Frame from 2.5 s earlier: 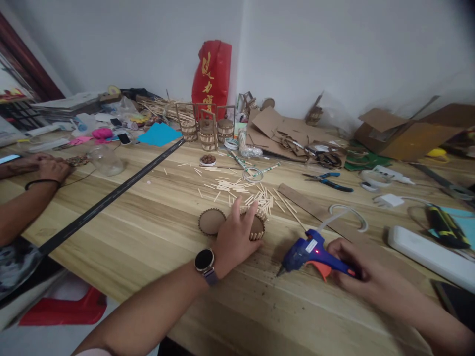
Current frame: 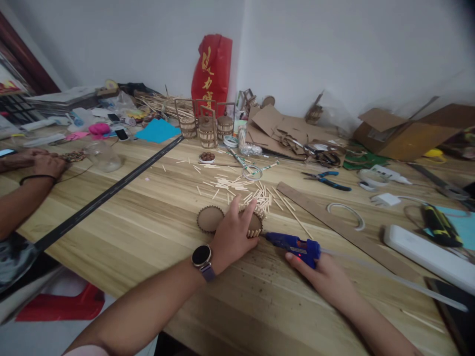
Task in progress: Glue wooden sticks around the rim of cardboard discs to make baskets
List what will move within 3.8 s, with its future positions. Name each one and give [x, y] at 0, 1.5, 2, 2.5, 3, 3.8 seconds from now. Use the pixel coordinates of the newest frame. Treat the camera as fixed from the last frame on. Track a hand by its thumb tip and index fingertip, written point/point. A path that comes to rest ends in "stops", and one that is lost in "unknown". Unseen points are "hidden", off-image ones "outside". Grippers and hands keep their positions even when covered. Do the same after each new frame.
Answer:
blue hot glue gun: [301, 248] [316, 265] [300, 267] stops
short wooden stick: hidden hidden hidden [267, 206] [273, 228] hidden
right hand: [287, 253]/[282, 255] [306, 260]/[311, 283] [295, 227]/[295, 234] [272, 208]/[267, 211] [276, 229]/[271, 233] [266, 233]/[260, 238]

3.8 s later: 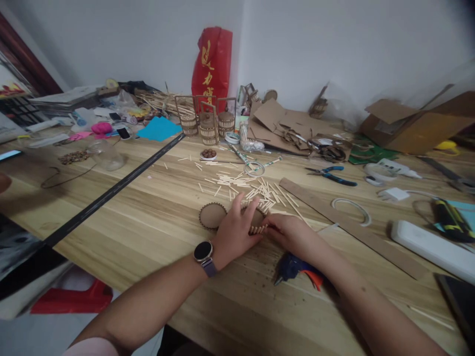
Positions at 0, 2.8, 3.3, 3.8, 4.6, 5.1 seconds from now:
blue hot glue gun: [297, 267] [299, 269] [331, 237] [313, 238] [304, 242] [303, 242]
right hand: [269, 230]/[263, 234] [317, 291]/[311, 283] [322, 258]/[321, 252] [295, 247]/[297, 256] [288, 247]/[282, 238] [288, 247]/[281, 238]

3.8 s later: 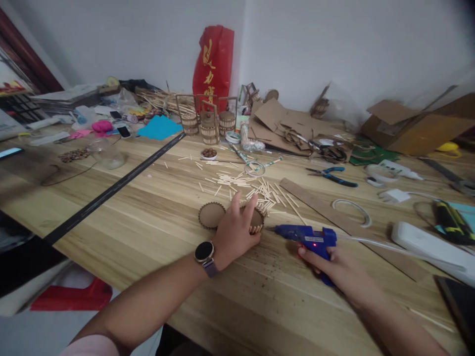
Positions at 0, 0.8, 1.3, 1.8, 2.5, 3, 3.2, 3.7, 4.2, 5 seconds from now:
blue hot glue gun: [313, 239] [304, 242] [304, 243] [304, 242] [318, 242] [306, 260] stops
short wooden stick: hidden hidden hidden hidden hidden hidden hidden [277, 215] [272, 232] hidden
right hand: [295, 247]/[297, 257] [288, 247]/[282, 238] [287, 247]/[281, 238] [287, 247]/[281, 238] [303, 247]/[309, 269] [309, 247]/[321, 256] [295, 227]/[298, 229] [285, 219]/[278, 219] [278, 227]/[271, 234] [267, 227]/[258, 228]

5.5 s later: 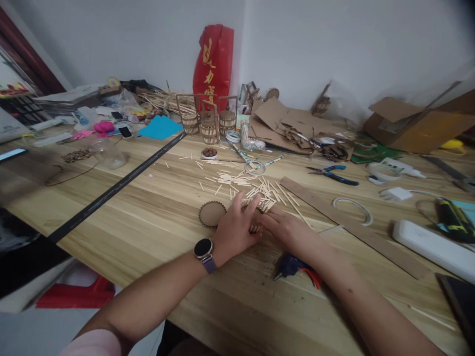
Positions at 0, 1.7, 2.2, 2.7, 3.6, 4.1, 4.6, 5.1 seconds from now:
blue hot glue gun: [295, 266] hidden [333, 235] [311, 241] [306, 242] stops

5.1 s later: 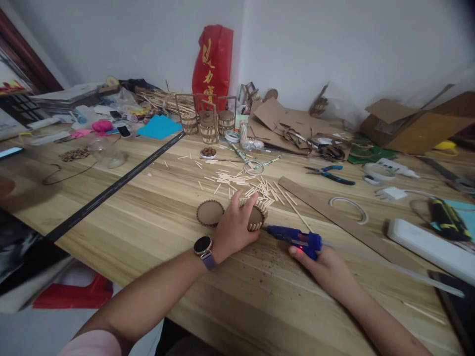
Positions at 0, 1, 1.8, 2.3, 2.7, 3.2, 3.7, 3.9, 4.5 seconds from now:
blue hot glue gun: [303, 239] [298, 258] stops
short wooden stick: hidden hidden [278, 200] [272, 223] hidden hidden hidden hidden hidden

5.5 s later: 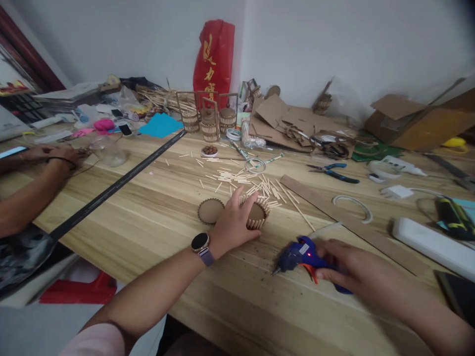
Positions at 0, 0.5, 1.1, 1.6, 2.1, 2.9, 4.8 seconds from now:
blue hot glue gun: [304, 255] [305, 255] [330, 232] [313, 242] [307, 243] [305, 241] [307, 264]
right hand: [311, 267]/[317, 265] [321, 275]/[312, 266] [319, 253]/[321, 255] [296, 253]/[291, 250] [292, 248]/[285, 245] [289, 246]/[284, 242] [302, 266]/[314, 276]

